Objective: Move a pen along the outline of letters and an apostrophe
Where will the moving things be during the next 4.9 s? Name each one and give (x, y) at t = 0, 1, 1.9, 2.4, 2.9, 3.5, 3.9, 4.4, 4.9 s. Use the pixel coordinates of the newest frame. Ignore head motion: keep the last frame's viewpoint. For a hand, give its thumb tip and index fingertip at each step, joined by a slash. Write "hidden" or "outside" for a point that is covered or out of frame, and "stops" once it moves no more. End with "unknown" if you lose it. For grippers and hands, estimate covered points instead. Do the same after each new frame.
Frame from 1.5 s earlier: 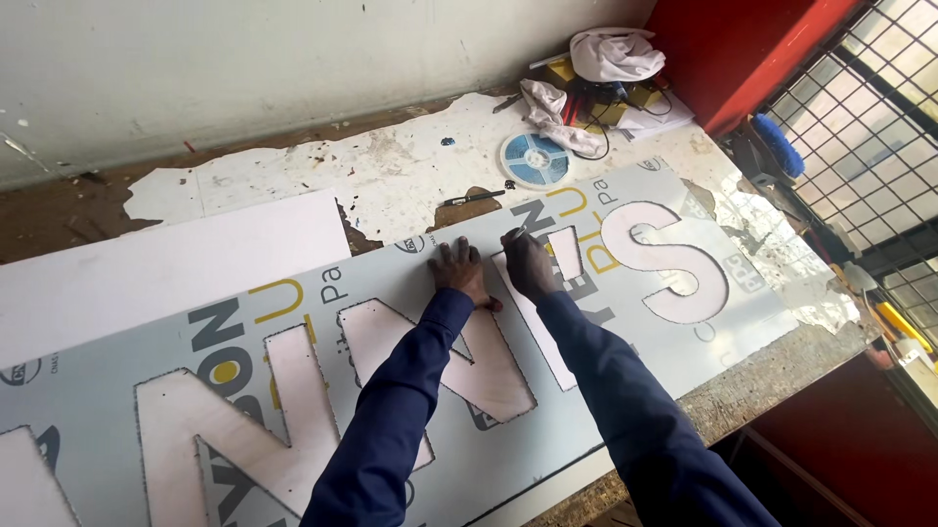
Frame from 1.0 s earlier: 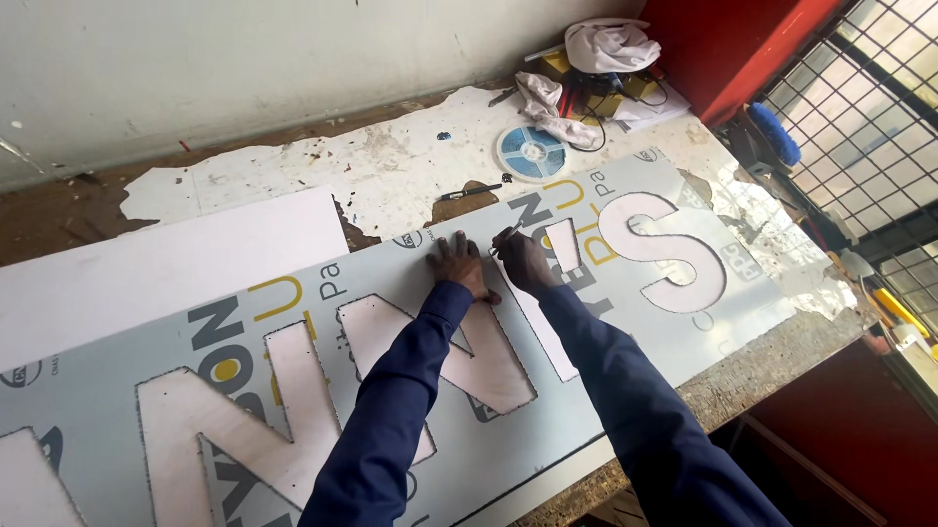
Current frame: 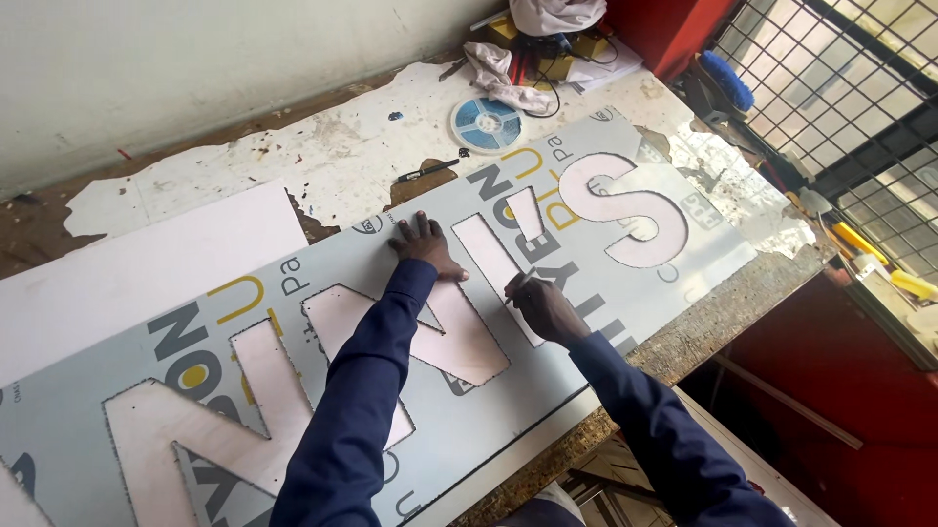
slim silver pen: (520, 287) (544, 318) (561, 336) (586, 324) (573, 308) (548, 275) (534, 251) (510, 223) (490, 205)
right hand: (511, 291)/(511, 296) (528, 318)/(534, 328) (553, 343)/(548, 344) (573, 329)/(571, 328) (570, 313)/(560, 312) (543, 282)/(541, 287) (530, 259)/(519, 258) (503, 238)/(496, 236) (484, 212)/(478, 210)

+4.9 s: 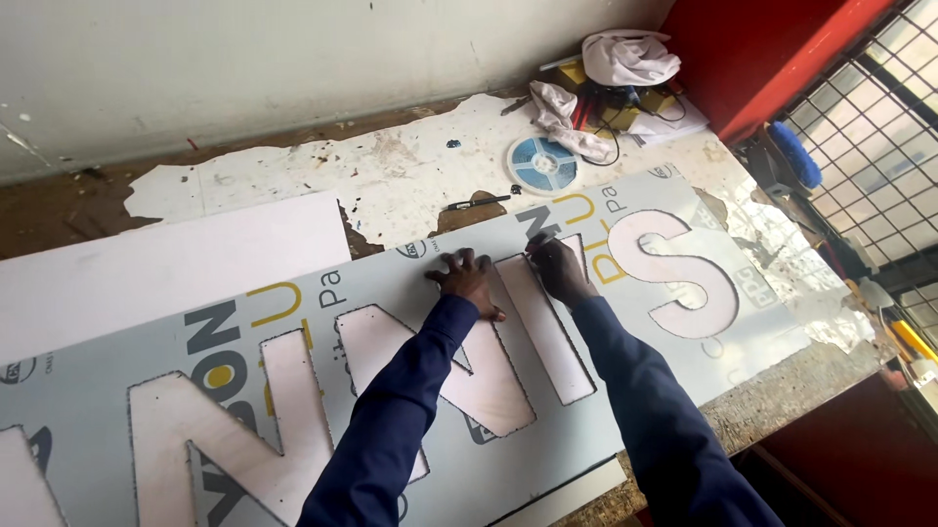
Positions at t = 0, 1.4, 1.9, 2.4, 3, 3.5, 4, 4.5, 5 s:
slim silver pen: (539, 246) (568, 289) (612, 363) (574, 390) (555, 336) (527, 278) (516, 257) (576, 275) (622, 246)
left hand: (503, 318)/(484, 262) (505, 319)/(483, 263) (504, 316)/(486, 262) (504, 317)/(483, 265) (504, 320)/(484, 267) (495, 310)/(485, 264) (492, 311)/(485, 270) (502, 317)/(486, 263) (565, 314)/(542, 259)
right hand: (532, 252)/(526, 249) (554, 287)/(546, 291) (604, 376)/(601, 374) (567, 402)/(572, 408) (548, 348)/(549, 347) (518, 291)/(518, 289) (509, 269)/(501, 263) (560, 269)/(551, 272) (603, 236)/(597, 252)

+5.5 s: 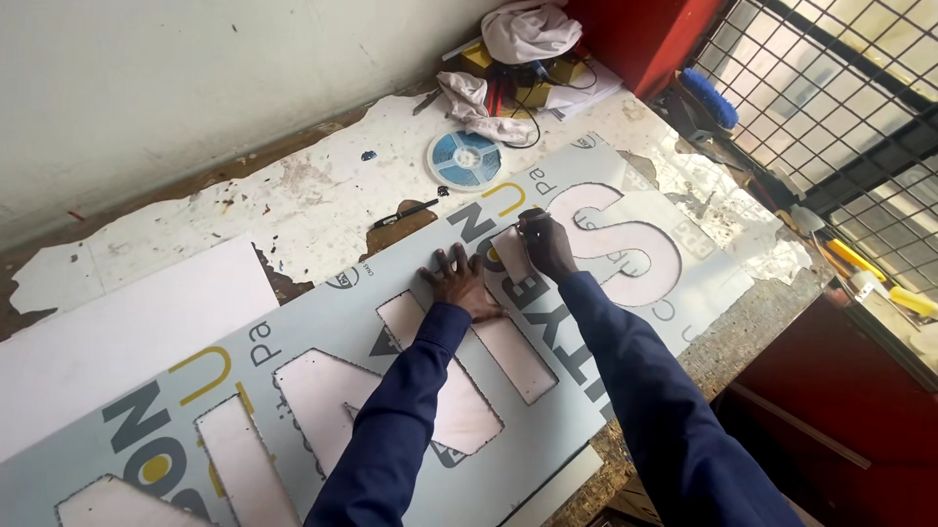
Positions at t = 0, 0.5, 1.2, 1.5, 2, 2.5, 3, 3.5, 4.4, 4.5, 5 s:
slim silver pen: (533, 220) (528, 214) (506, 223) (501, 226) (513, 243) (525, 268) (538, 264) (552, 255) (527, 272) stops
left hand: (510, 313)/(475, 257) (507, 308)/(475, 258) (491, 305)/(477, 255) (490, 303)/(475, 253) (508, 300)/(475, 254) stops
right hand: (520, 218)/(522, 231) (518, 209)/(517, 216) (495, 230)/(495, 229) (493, 230)/(492, 229) (502, 249)/(501, 250) (519, 277)/(517, 275) (529, 276)/(525, 278) (542, 269)/(535, 273) (522, 276)/(520, 277) (523, 278)/(520, 274) (512, 266)/(520, 279)

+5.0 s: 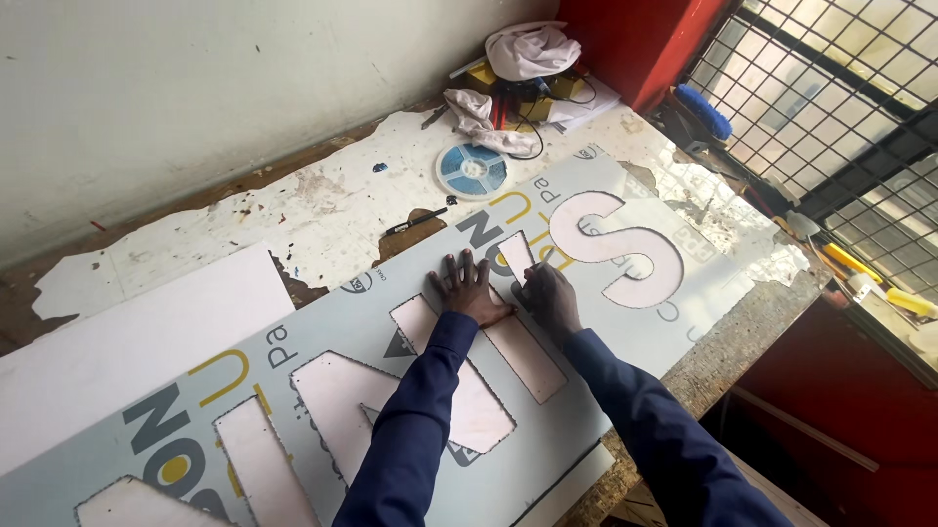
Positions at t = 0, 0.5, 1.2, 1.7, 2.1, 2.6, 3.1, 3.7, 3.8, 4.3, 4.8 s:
slim silver pen: (535, 272) (533, 274) (526, 267) (511, 242) (501, 229) (516, 222) (529, 214) (525, 218) (526, 219) (540, 240) (549, 254)
right hand: (521, 271)/(529, 284) (523, 274)/(529, 285) (516, 269)/(523, 281) (503, 245)/(508, 250) (494, 232)/(495, 234) (508, 231)/(505, 230) (527, 229)/(519, 224) (525, 231)/(527, 228) (526, 233)/(525, 230) (535, 258)/(538, 256) (541, 274)/(544, 273)

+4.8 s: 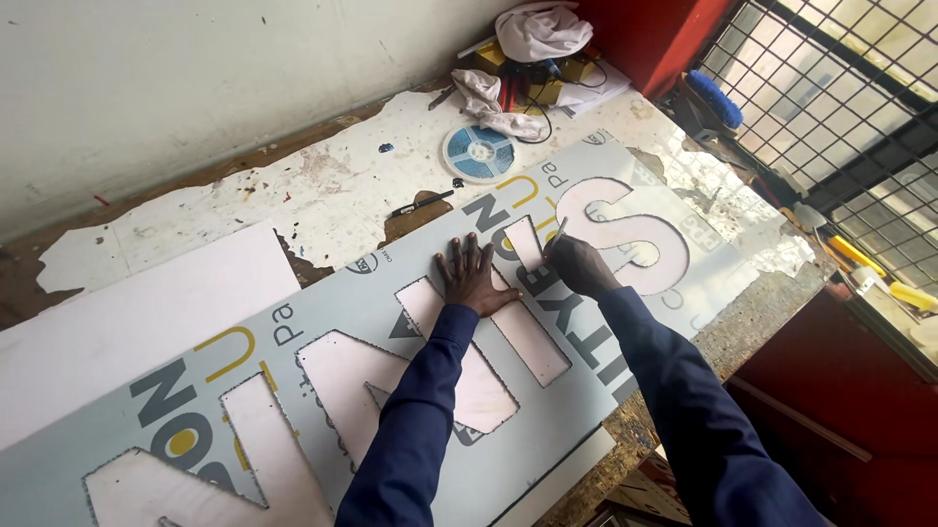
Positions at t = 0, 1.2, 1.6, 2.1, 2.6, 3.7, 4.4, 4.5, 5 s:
slim silver pen: (555, 239) (548, 255) (538, 260) (553, 237) (538, 212) (563, 264) (572, 292) (573, 295) (597, 291)
left hand: (528, 294)/(489, 246) (529, 293)/(488, 246) (526, 297)/(488, 247) (526, 291)/(487, 243) (524, 290)/(485, 243) (527, 296)/(488, 246) (523, 295)/(492, 246) (522, 288)/(491, 247) (572, 257)/(553, 208)
right hand: (547, 259)/(550, 258) (540, 269)/(538, 263) (530, 274)/(528, 269) (545, 254)/(545, 255) (539, 225)/(533, 223) (567, 268)/(553, 249) (567, 286)/(558, 271) (570, 287)/(560, 272) (590, 286)/(582, 257)

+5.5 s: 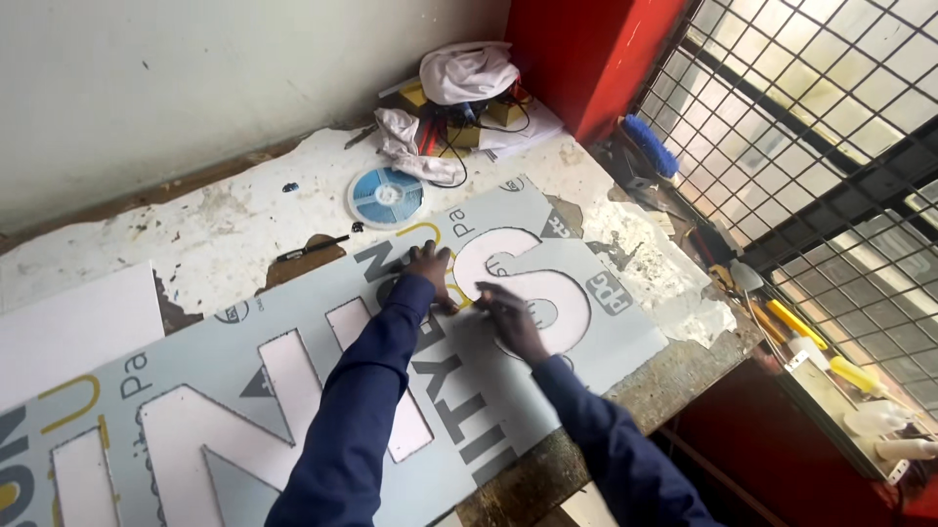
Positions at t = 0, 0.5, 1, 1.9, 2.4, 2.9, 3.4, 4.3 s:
slim silver pen: (494, 303) (555, 222) (536, 216) (489, 220) (465, 244) (475, 266) (501, 280) (553, 277)
left hand: (454, 312)/(447, 256) (457, 312)/(445, 249) (448, 305)/(446, 253) (448, 298)/(447, 252) (446, 297)/(447, 248) (447, 289)/(448, 247) (449, 303)/(448, 248) (449, 303)/(448, 247)
right hand: (481, 297)/(469, 301) (533, 220)/(533, 232) (521, 214)/(525, 232) (471, 221)/(478, 232) (451, 248)/(455, 252) (457, 280)/(463, 281) (493, 294)/(494, 292) (535, 286)/(536, 290)

